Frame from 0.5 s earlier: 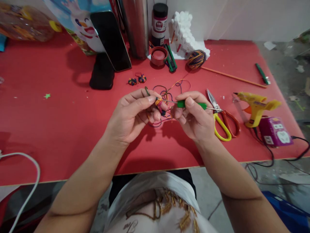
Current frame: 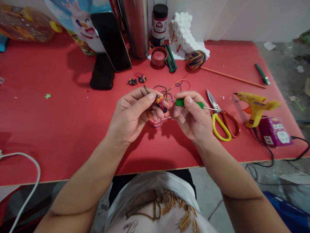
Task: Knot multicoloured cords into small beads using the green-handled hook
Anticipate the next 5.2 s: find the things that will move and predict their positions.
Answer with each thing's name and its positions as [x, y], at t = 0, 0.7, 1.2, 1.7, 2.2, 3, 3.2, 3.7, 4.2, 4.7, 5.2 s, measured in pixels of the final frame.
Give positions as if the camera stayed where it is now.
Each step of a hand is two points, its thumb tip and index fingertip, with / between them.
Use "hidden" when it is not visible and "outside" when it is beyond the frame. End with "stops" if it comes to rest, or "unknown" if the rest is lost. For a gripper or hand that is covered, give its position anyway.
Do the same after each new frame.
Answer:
green-handled crochet hook: [190, 104] [186, 103] [190, 102] [193, 105] [192, 106] [192, 105] [189, 107] [187, 107] [186, 108] [186, 108] [190, 108]
multicoloured knotted cord piece: [162, 104] [163, 103] [161, 101] [160, 102] [160, 103] [162, 104] [163, 104] [161, 106] [159, 107] [156, 107] [154, 109]
left hand: [159, 92]/[161, 97] [162, 97]/[161, 96] [157, 94]/[157, 96] [156, 96]/[159, 96] [158, 96]/[159, 96] [161, 93]/[160, 97] [165, 99]/[164, 95] [168, 104]/[160, 78] [165, 107]/[157, 76] [162, 104]/[154, 74] [160, 107]/[157, 77]
right hand: [186, 94]/[177, 97] [184, 92]/[175, 96] [186, 93]/[179, 95] [188, 95]/[179, 98] [187, 97]/[179, 98] [188, 95]/[180, 98] [183, 98]/[177, 98] [183, 99]/[175, 97] [181, 102]/[172, 99] [182, 101]/[174, 99] [184, 101]/[176, 101]

